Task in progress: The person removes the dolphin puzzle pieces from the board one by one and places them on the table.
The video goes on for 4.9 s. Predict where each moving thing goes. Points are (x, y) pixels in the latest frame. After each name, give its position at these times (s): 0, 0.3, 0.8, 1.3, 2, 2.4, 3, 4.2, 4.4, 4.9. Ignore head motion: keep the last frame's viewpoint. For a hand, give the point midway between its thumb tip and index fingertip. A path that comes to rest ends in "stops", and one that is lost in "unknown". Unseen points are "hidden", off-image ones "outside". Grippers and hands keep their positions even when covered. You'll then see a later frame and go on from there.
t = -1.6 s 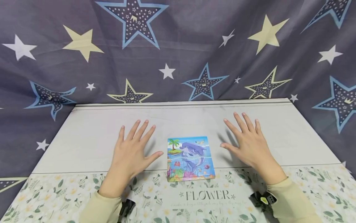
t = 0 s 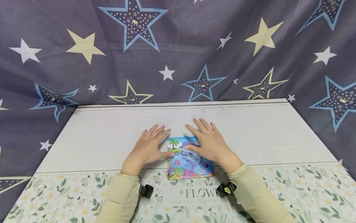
palm tree puzzle piece: (175, 146) (175, 146) (175, 146) (175, 146) (175, 146) (175, 145) (176, 142) (208, 123) (213, 122) (215, 122)
right hand: (182, 135) (177, 137) (170, 142) (173, 146) (173, 145) (174, 143) (176, 141) (205, 119) (210, 118) (214, 120)

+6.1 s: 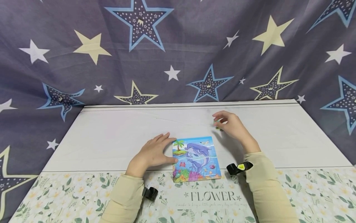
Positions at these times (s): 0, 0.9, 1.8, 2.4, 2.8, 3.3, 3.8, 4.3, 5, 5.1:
dolphin head puzzle piece: (193, 146) (193, 146) (193, 146) (193, 146) (192, 146) (192, 145) (193, 144) (193, 143) (200, 138) (202, 137)
right hand: (210, 120) (189, 139) (188, 147) (187, 147) (187, 146) (186, 146) (187, 142) (189, 141) (197, 135) (198, 134)

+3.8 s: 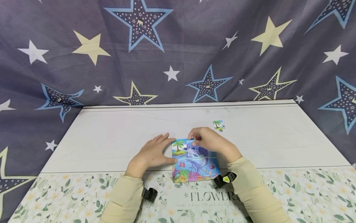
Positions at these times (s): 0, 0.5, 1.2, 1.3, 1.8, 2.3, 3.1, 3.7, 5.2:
dolphin head puzzle piece: (192, 144) (193, 143) (200, 138) (202, 138) (208, 134) (217, 130) (232, 125) stops
right hand: (187, 142) (188, 141) (197, 135) (198, 135) (205, 131) (213, 126) (228, 121) (233, 122) (225, 118)

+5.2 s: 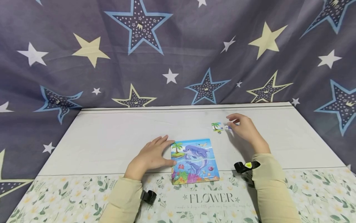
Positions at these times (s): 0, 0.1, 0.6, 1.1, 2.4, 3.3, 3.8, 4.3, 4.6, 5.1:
dolphin back and sky puzzle piece: (204, 148) (204, 148) (204, 148) (204, 148) (204, 148) (203, 144) (209, 142) (222, 137) (228, 134) (239, 131)
right hand: (224, 120) (221, 121) (207, 131) (197, 145) (195, 152) (195, 141) (203, 138) (216, 133) (223, 130) (234, 127)

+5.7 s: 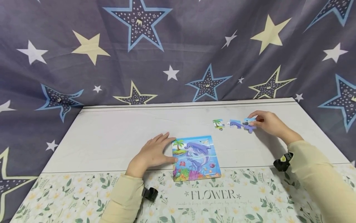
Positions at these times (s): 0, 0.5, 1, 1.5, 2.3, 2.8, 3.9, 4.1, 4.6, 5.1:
right hand: (245, 121) (246, 120) (246, 120) (240, 121) (212, 136) (198, 145) (179, 154) (179, 155) stops

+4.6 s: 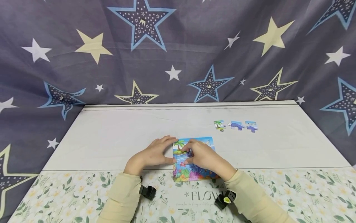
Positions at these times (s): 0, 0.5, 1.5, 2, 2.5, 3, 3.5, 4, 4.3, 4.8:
blue sea and shore puzzle piece: (181, 159) (181, 159) (181, 158) (181, 158) (181, 158) (182, 157) (192, 150) (208, 140) (215, 136) (222, 133)
right hand: (179, 157) (179, 158) (180, 156) (177, 157) (177, 158) (178, 155) (189, 146) (204, 138) (212, 134) (219, 130)

